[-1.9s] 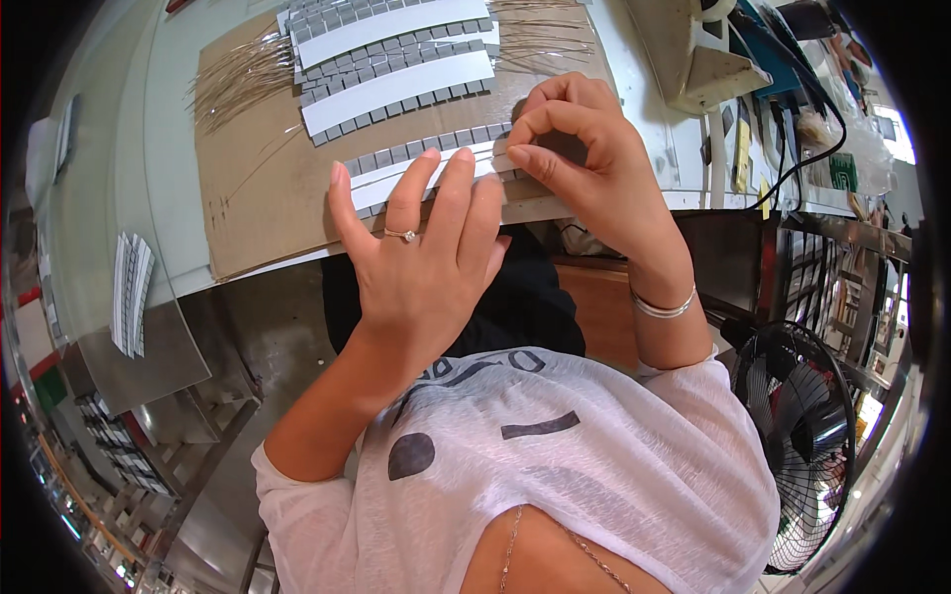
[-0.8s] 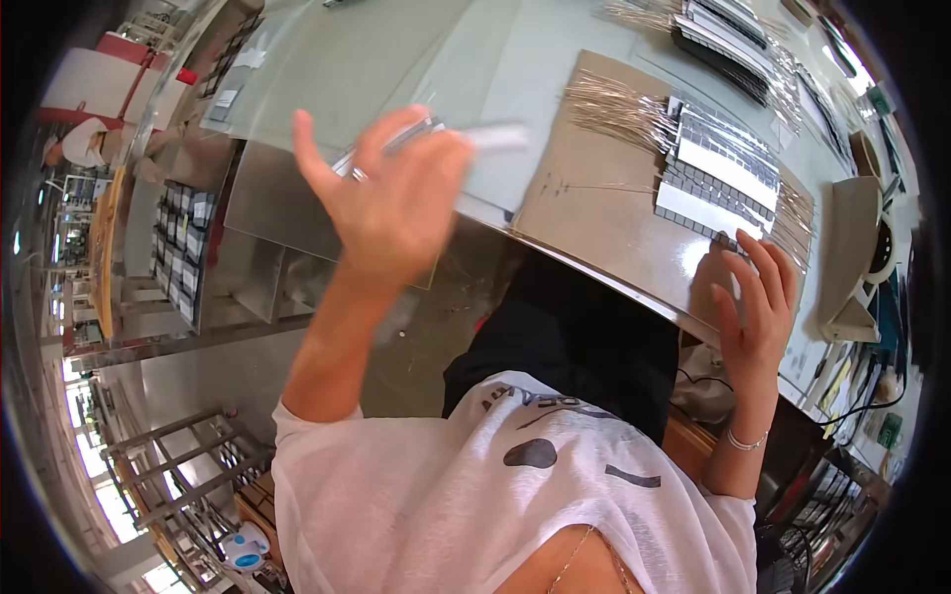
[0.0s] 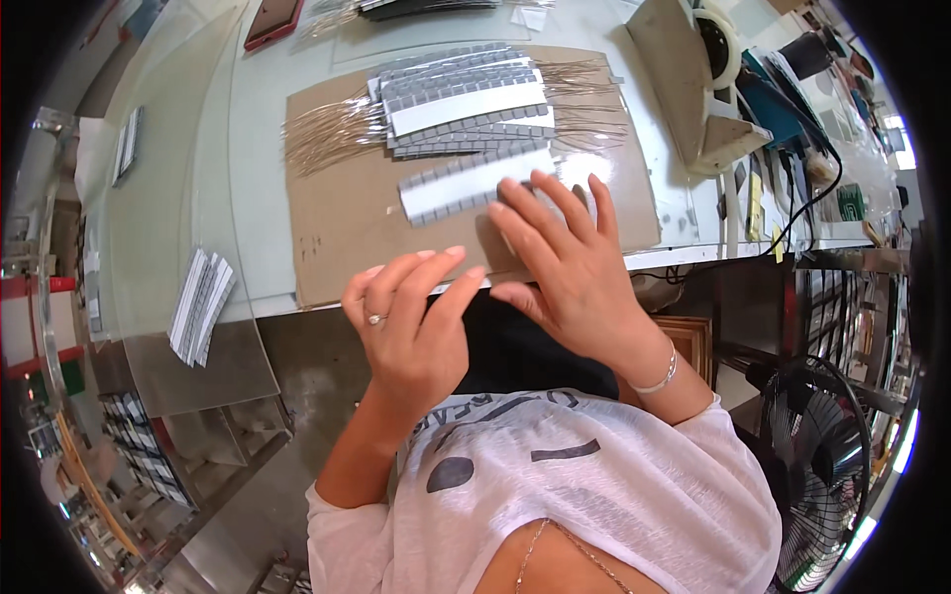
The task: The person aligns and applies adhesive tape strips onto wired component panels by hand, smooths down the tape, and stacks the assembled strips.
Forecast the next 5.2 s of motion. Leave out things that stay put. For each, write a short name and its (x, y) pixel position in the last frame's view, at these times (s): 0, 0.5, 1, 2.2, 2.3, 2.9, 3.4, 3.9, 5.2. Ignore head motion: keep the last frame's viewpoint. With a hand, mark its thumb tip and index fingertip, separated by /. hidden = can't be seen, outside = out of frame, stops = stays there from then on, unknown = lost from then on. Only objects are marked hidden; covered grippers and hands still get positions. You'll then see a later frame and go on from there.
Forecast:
white and grey wired panel strip: (475, 183) (479, 226) (491, 226) (515, 229) (510, 238) (503, 236) (509, 231) (503, 235) (170, 285)
left hand: (453, 295)/(474, 277) (503, 289)/(520, 238) (513, 274)/(527, 242) (531, 279)/(542, 250) (528, 284)/(537, 250) (518, 294)/(536, 247) (523, 290)/(541, 244) (524, 284)/(536, 257) (185, 281)/(181, 276)
right hand: (495, 293)/(498, 211) (582, 246)/(612, 187) (563, 224)/(562, 182) (554, 223)/(558, 214) (555, 225)/(556, 214) (759, 122)/(763, 120) (655, 206)/(686, 146) (562, 227)/(569, 220) (508, 111)/(475, 75)

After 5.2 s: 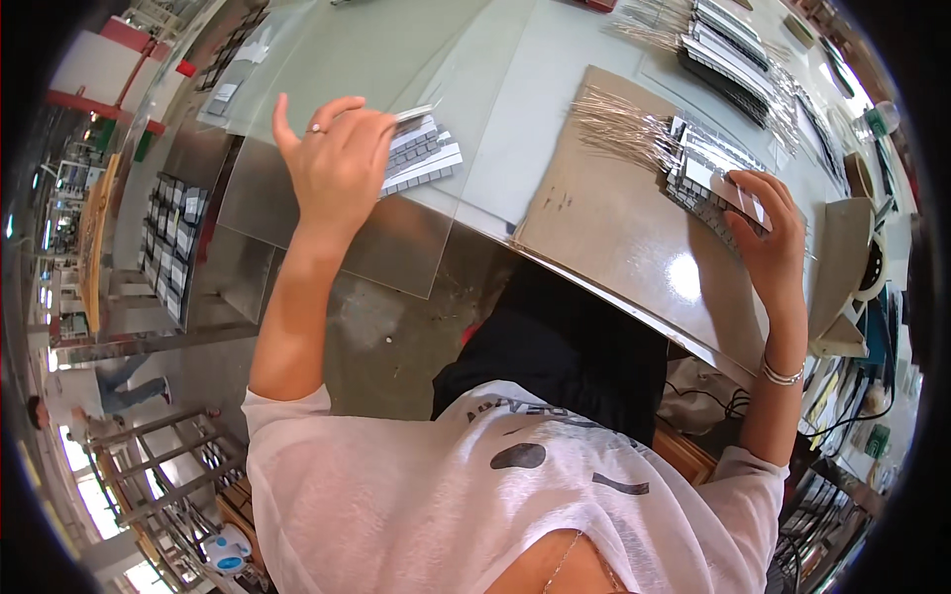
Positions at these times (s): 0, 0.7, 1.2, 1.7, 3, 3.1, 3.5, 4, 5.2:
white and grey wired panel strip: (383, 125) (399, 167) stops
white and grey wired panel strip: (724, 186) (699, 297) (688, 296) hidden (679, 296) (679, 300) (682, 295) (683, 295) (675, 292)
left hand: (387, 133)/(391, 127) (649, 358)/(683, 339) (651, 349)/(695, 324) (659, 349)/(681, 329) (647, 343)/(684, 320) (653, 341)/(684, 322) (658, 338)/(686, 322) (651, 352)/(695, 322) (655, 347)/(697, 321)
right hand: (732, 217)/(734, 177) (720, 349)/(756, 302) (708, 358)/(758, 334) (620, 259)/(626, 242) (861, 336)/(858, 330) (860, 349)/(861, 348) (780, 360)/(791, 346) (712, 355)/(727, 356) (708, 319)/(720, 316)

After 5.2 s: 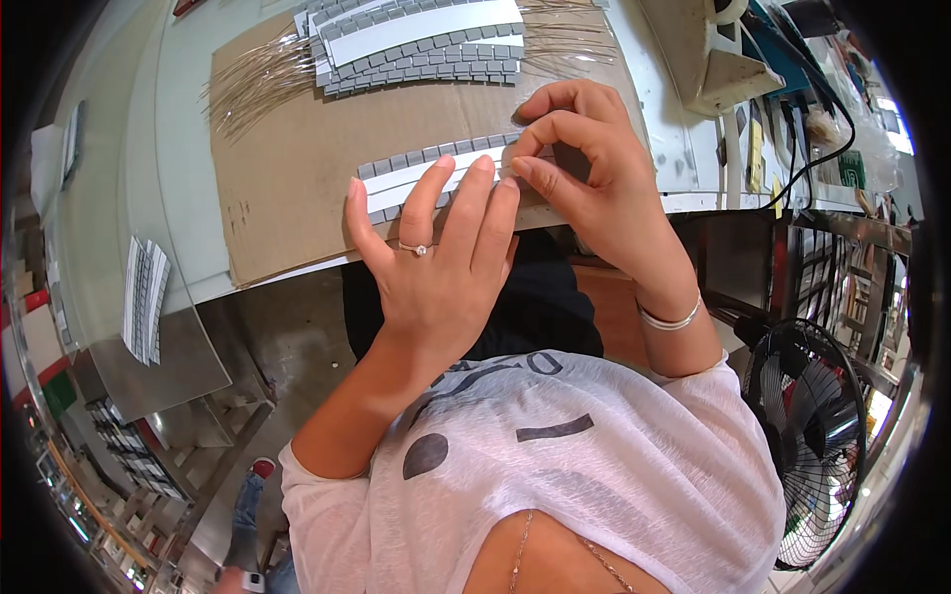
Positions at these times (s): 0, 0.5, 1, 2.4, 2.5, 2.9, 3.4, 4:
white and grey wired panel strip: (446, 177) (480, 214) (103, 288) (145, 301) stops
white and grey wired panel strip: (423, 28) (423, 28) (434, 16) (453, 175) (446, 173) (454, 173) (466, 172) (444, 182)
left hand: (491, 238)/(502, 185) (498, 253)/(505, 251) (121, 261)/(116, 259) (489, 238)/(502, 200) (493, 242)/(497, 204) (496, 248)/(496, 204) (493, 236)/(504, 207) (480, 249)/(496, 200)
right hand: (516, 171)/(526, 159) (472, 64)/(452, 32) (486, 33)/outside (516, 184)/(545, 181) (448, 173)/(445, 158) (372, 187)/(373, 173) (516, 168)/(517, 155) (757, 66)/(750, 60)

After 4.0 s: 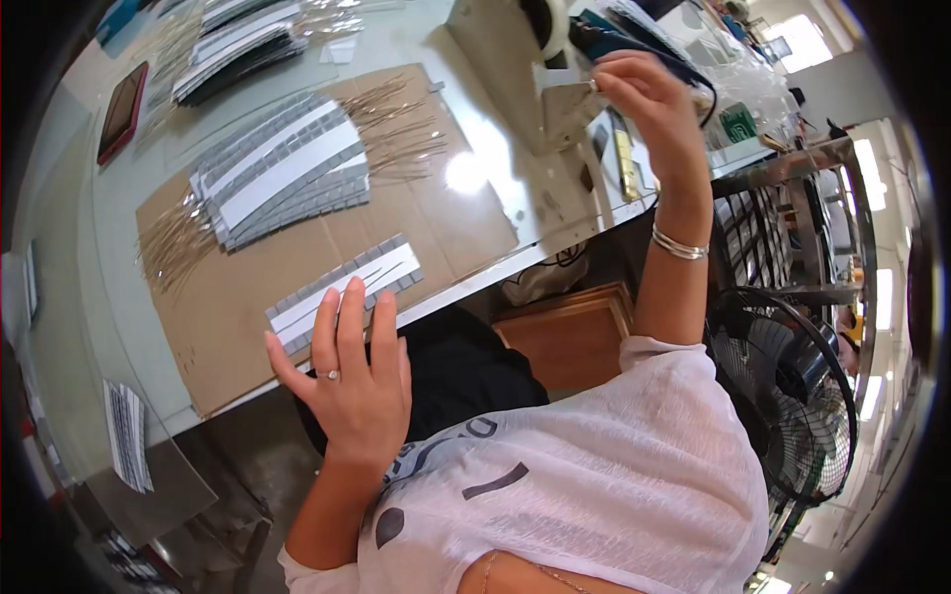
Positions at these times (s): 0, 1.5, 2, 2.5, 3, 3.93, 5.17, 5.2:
white and grey wired panel strip: (345, 294) (342, 288) (355, 330) (113, 422) (129, 434) stops
white and grey wired panel strip: (287, 171) (287, 171) (287, 171) (257, 169) (310, 288) (347, 284) (353, 288) (357, 288)
left hand: (391, 342)/(387, 300) (390, 332)/(376, 291) (362, 364)/(360, 349) (121, 413)/(103, 408) (386, 366)/(381, 340) (411, 335)/(398, 297) stops
right hand: (599, 81)/(593, 77) (396, 236)/(401, 223) (333, 158)/(301, 140) (344, 142)/(302, 133) (406, 282)/(390, 270) (343, 272)/(339, 259) (425, 248)/(416, 234) (458, 219)/(449, 202)

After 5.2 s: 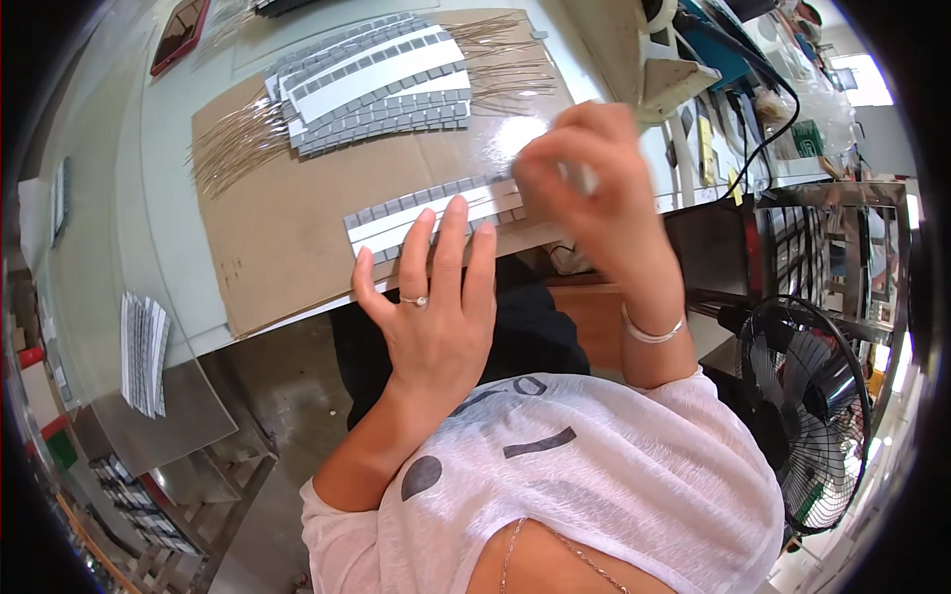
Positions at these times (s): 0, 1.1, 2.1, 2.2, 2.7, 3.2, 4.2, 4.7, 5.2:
white and grey wired panel strip: (431, 220) (436, 219) (423, 221) (422, 220) (466, 246) (114, 324) (143, 354) stops
white and grey wired panel strip: (377, 77) (377, 77) (377, 77) (377, 77) (377, 77) (388, 68) (419, 215) (415, 214) (384, 218)
left hand: (475, 279)/(482, 235) (469, 284)/(483, 236) (485, 284)/(483, 229) (481, 281)/(484, 224) (487, 287)/(493, 280) (132, 313)/(130, 307) (459, 272)/(466, 236) (466, 265)/(467, 229) (477, 271)/(470, 225)
right hand: (552, 167)/(548, 147) (672, 144)/(683, 115) (500, 205)/(507, 194) (500, 205)/(506, 191) (428, 101)/(397, 73) (437, 78)/(393, 45) (530, 239)/(545, 237) (460, 203)/(482, 194) (344, 240)/(338, 225)

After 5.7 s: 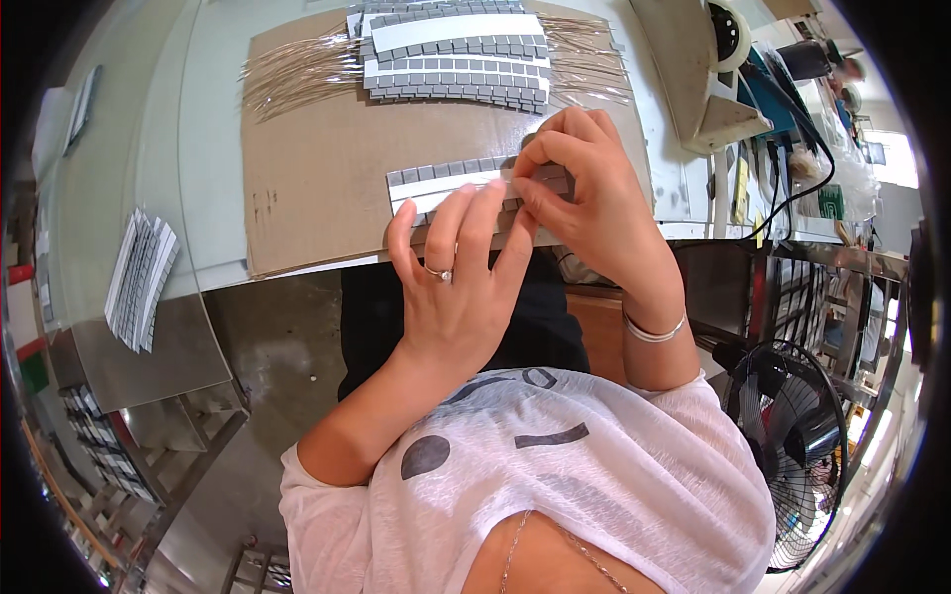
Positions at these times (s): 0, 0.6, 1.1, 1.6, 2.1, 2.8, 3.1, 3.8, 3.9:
white and grey wired panel strip: (475, 189) (467, 186) (463, 188) (456, 195) (464, 201) (439, 193) (469, 191) (458, 190) (457, 190)
left hand: (504, 249)/(520, 215) (497, 254)/(520, 216) (498, 250)/(516, 214) (488, 260)/(510, 215) (489, 261)/(505, 226) (474, 272)/(487, 216) (496, 263)/(517, 214) stops
right hand: (527, 184)/(528, 171) (581, 208)/(558, 183) (557, 211)/(531, 190) (750, 123)/(756, 107) (744, 142)/(750, 146) (725, 140)/(736, 142) (726, 172)/(738, 158) (535, 189)/(545, 184) (532, 184)/(543, 179)

